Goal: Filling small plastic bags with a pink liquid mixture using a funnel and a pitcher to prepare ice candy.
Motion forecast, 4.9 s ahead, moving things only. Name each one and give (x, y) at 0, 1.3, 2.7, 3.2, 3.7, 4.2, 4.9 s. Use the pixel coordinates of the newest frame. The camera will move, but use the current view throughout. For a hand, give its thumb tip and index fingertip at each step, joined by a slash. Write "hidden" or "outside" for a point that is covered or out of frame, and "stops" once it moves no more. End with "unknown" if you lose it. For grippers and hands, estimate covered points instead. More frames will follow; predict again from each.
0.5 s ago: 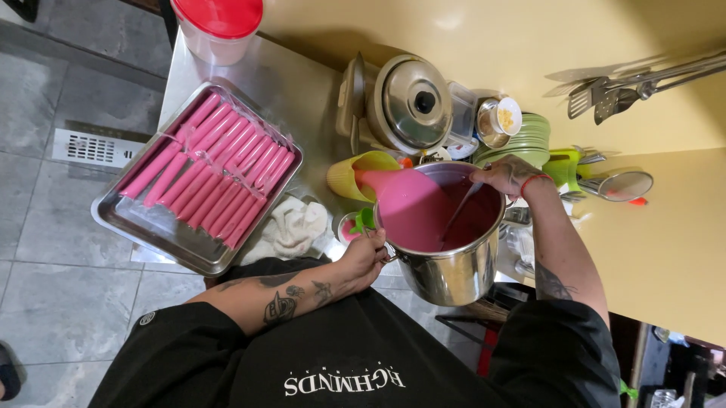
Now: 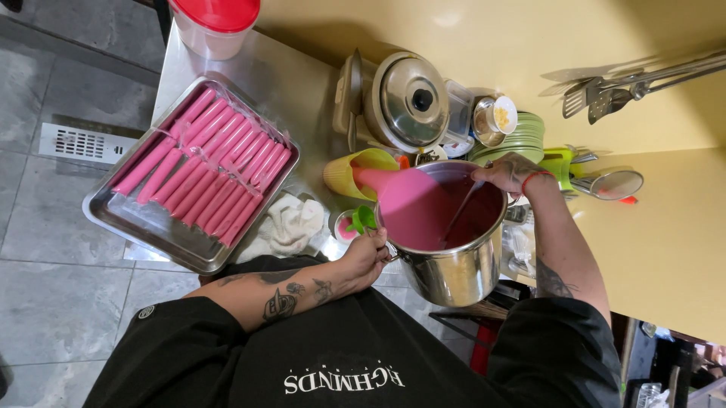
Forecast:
stainless steel stockpot: (445, 230) (451, 229) (446, 223) (448, 241) (474, 260) (431, 201) (340, 41)
long metal ladle: (461, 209) (465, 207) (459, 213) (465, 227) (495, 245) (452, 184) (362, 50)
left hand: (383, 226)/(384, 234) (384, 223)/(385, 238) (394, 213)/(388, 210) (420, 235)/(404, 218) (459, 276)/(443, 248) (407, 195)/(402, 192) outside
right hand: (471, 175)/(492, 184) (470, 173)/(497, 176) (483, 188)/(492, 190) (500, 222)/(497, 221) (528, 235)/(526, 242) (497, 180)/(488, 174) (389, 40)/(409, 32)

